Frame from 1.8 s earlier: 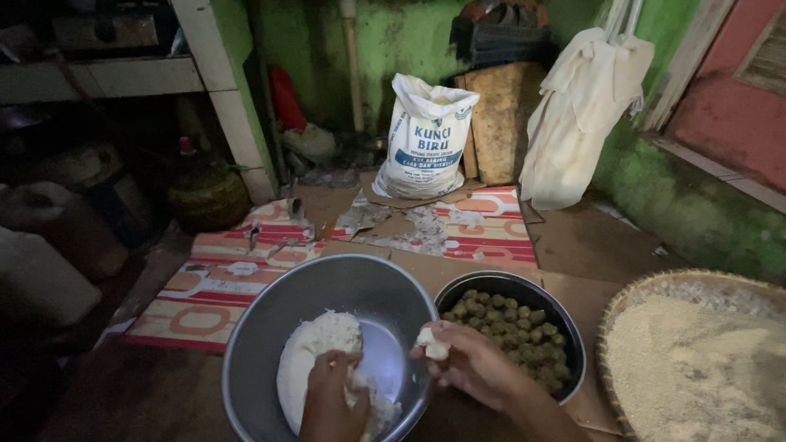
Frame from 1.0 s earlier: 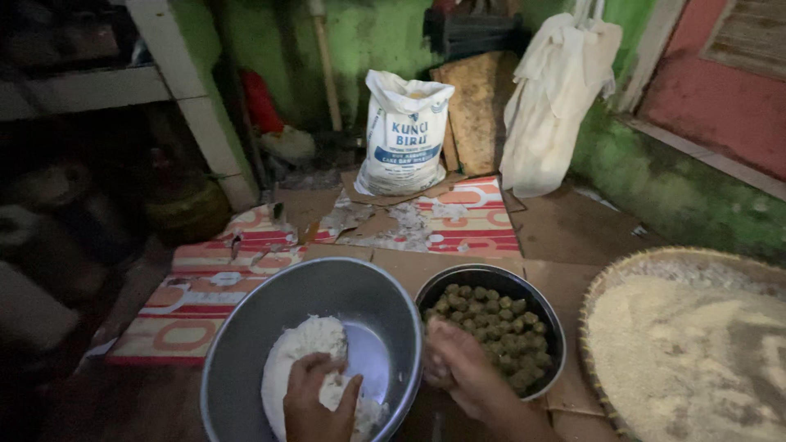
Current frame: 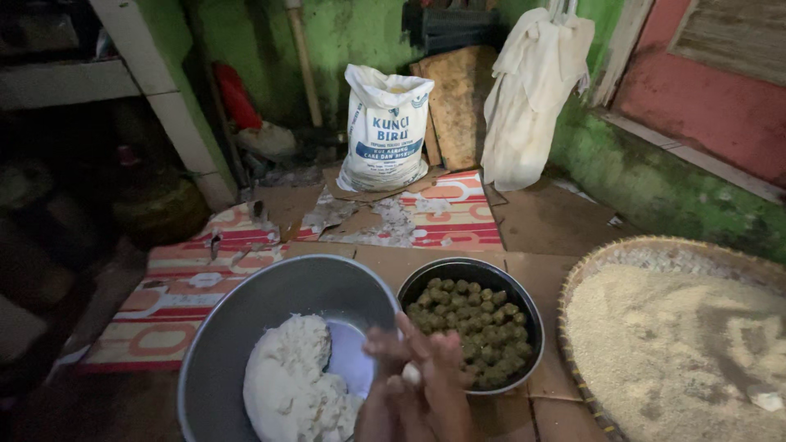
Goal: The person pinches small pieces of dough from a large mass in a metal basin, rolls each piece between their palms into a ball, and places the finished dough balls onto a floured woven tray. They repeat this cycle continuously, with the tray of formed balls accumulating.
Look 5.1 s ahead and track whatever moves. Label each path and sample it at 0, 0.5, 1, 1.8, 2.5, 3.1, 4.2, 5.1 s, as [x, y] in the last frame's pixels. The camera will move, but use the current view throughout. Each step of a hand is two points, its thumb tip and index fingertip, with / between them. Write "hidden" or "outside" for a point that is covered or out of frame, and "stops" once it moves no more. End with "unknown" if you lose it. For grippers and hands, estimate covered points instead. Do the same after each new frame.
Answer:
white dough piece: [411, 373] [407, 359] [370, 350] [378, 346] [392, 360] [406, 359] hidden hidden
green filling ball: hidden hidden hidden [384, 343] [395, 359] [405, 361] hidden hidden
left hand: [360, 351]/[399, 330] [390, 359]/[403, 330] [362, 344]/[374, 330] [342, 344]/[384, 318] [395, 376]/[386, 345] [394, 370]/[390, 340] [201, 378]/[205, 376] [354, 365]/[348, 332]
right hand: [383, 363]/[385, 325] [409, 352]/[395, 348] [461, 327]/[459, 311] [387, 379]/[389, 342] [409, 382]/[408, 343] [424, 371]/[420, 343] [287, 440]/[271, 438] [377, 323]/[361, 320]

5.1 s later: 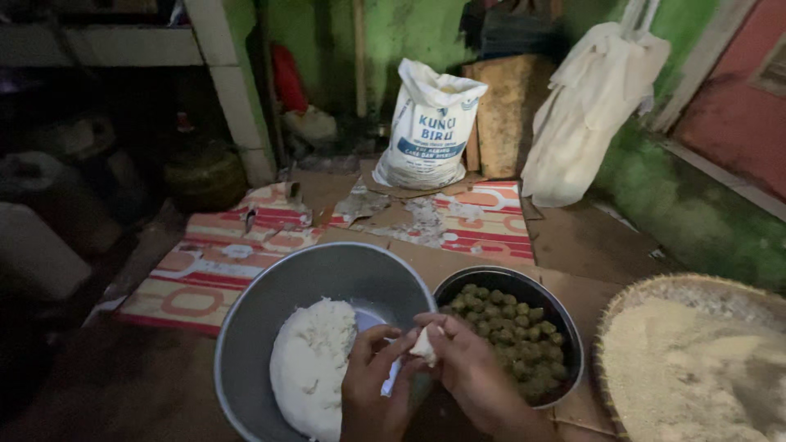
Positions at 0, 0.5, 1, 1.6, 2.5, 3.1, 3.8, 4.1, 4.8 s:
white dough piece: [426, 344] [434, 368] [435, 390] [437, 418] [437, 369] [402, 358] [441, 354] [448, 376] [451, 364]
left hand: [412, 365]/[412, 333] [409, 361]/[411, 351] [329, 339]/[366, 310] [391, 352]/[418, 307] [401, 357]/[441, 343] [394, 348]/[405, 338] [443, 369]/[435, 332] [454, 389]/[451, 353] [439, 384]/[432, 345]
right hand: [439, 328]/[420, 322] [442, 343]/[430, 356] [466, 342]/[448, 353] [402, 372]/[430, 318] [434, 379]/[430, 360] [469, 326]/[473, 313] [458, 367]/[458, 353] [465, 372]/[464, 355] [469, 383]/[469, 357]

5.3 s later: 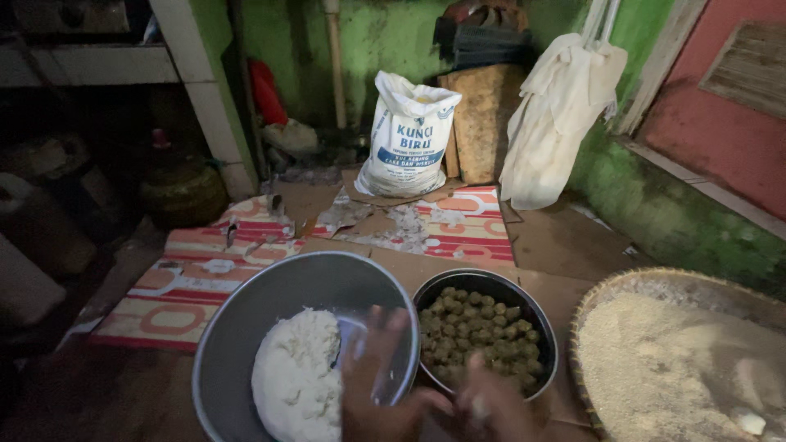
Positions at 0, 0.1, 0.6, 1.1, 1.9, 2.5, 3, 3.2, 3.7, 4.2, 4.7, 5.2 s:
white dough piece: [479, 406] [530, 360] hidden hidden hidden hidden hidden hidden [733, 435] stops
white dough piece: hidden hidden hidden hidden [410, 345] [377, 351] [390, 357] [404, 368] [417, 390] [430, 413] [424, 392] [418, 375]
left hand: [438, 399]/[397, 332] [347, 356]/[334, 326] [235, 384]/[234, 379] [256, 375]/[256, 368] [300, 336]/[321, 312] [314, 354]/[363, 297] [384, 357]/[393, 383] [399, 369]/[399, 389] [381, 359]/[369, 325] [384, 349]/[407, 312] [414, 364]/[439, 351] [387, 358]/[421, 343]
right hand: [495, 351]/[467, 372] [577, 343]/[529, 342] [322, 429]/[360, 400] [337, 421]/[355, 403] [404, 314]/[391, 304] [337, 344]/[388, 281] [398, 396]/[389, 345] [402, 392]/[400, 365] [488, 320]/[478, 360] [430, 356]/[450, 303] [419, 382]/[417, 337] [418, 374]/[409, 378]

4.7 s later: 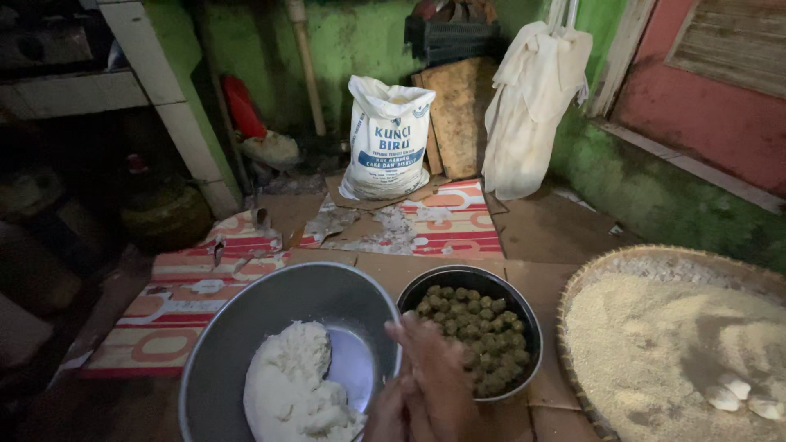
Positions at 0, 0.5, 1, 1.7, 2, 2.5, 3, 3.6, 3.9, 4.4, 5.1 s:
white dough piece: [420, 394] [416, 379] [391, 369] [401, 364] [416, 360] [415, 367] [423, 370] [477, 386] [734, 380] stops
green filling ball: hidden hidden hidden [399, 367] [417, 359] [421, 364] hidden hidden hidden hidden hidden
left hand: [408, 366]/[433, 350] [380, 364]/[413, 345] [375, 362]/[392, 348] [358, 360]/[403, 332] [422, 371]/[414, 336] [411, 386]/[396, 349] [413, 393]/[399, 351] [379, 392]/[345, 344] [226, 385]/[236, 378] [301, 406]/[287, 376] [351, 381]/[344, 359]
right hand: [412, 385]/[406, 340] [413, 376]/[405, 381] [474, 343]/[483, 329] [412, 397]/[408, 368] [434, 375]/[431, 357] [436, 393]/[439, 345] [442, 382]/[439, 366] [488, 342]/[450, 347] [462, 326]/[441, 328] [329, 434]/[345, 407] [355, 356]/[354, 366]

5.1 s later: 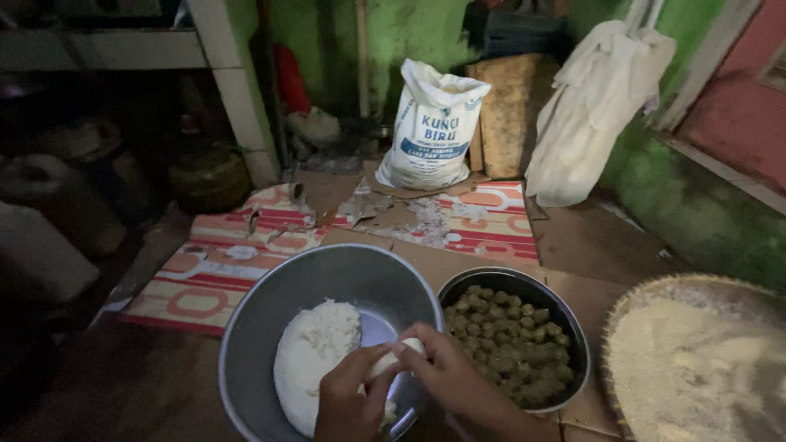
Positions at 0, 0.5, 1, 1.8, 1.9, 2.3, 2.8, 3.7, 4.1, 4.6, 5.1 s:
white dough piece: [399, 356] hidden hidden [456, 358] [450, 361] [412, 357] [421, 362] [463, 382] [465, 375] [476, 379] [511, 414]
green filling ball: hidden hidden hidden hidden hidden hidden [475, 332] [463, 378] [468, 374] hidden hidden
left hand: [393, 370]/[388, 347] [383, 355]/[373, 320] [396, 368]/[418, 324] [445, 365]/[453, 337] [434, 363]/[451, 337] [410, 350]/[420, 334] [427, 348]/[434, 342] [473, 394]/[466, 356] [460, 397]/[446, 356] [453, 395]/[450, 345] [498, 427]/[504, 408]
right hand: [400, 346]/[397, 355] [489, 332]/[474, 362] [466, 360]/[482, 306] [456, 353]/[443, 355] [453, 359]/[441, 365] [470, 323]/[471, 307] [475, 333]/[484, 306] [484, 379]/[490, 347] [482, 401]/[486, 354] [496, 389]/[493, 365] [524, 390]/[496, 390]

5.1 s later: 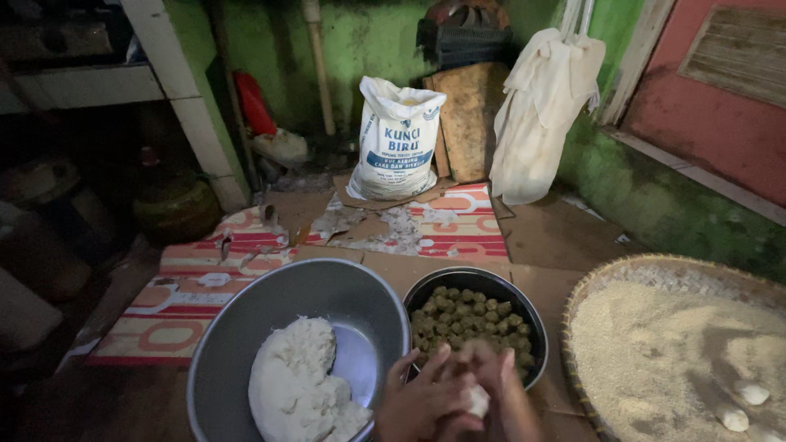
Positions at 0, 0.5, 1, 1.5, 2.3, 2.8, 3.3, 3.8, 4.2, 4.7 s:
white dough piece: [475, 400] hidden hidden hidden hidden [679, 416] stops
white dough piece: hidden hidden hidden [356, 343] [326, 350] [374, 382] [432, 421] [413, 370] [397, 384] [359, 371]
left hand: [466, 416]/[469, 397] [225, 376]/[257, 369] [213, 386]/[244, 381] [232, 376]/[257, 372] [229, 381]/[253, 377] [353, 360]/[371, 336] [358, 370]/[377, 331] [408, 379]/[419, 359] [373, 384]/[399, 359] [351, 364]/[360, 347]
right hand: [484, 376]/[458, 379] [560, 329]/[526, 314] [315, 433]/[308, 424] [360, 317]/[346, 325] [316, 349]/[312, 348] [438, 336]/[422, 357] [385, 374]/[410, 318] [426, 363]/[431, 322] [396, 390]/[382, 384] [426, 336]/[429, 316]

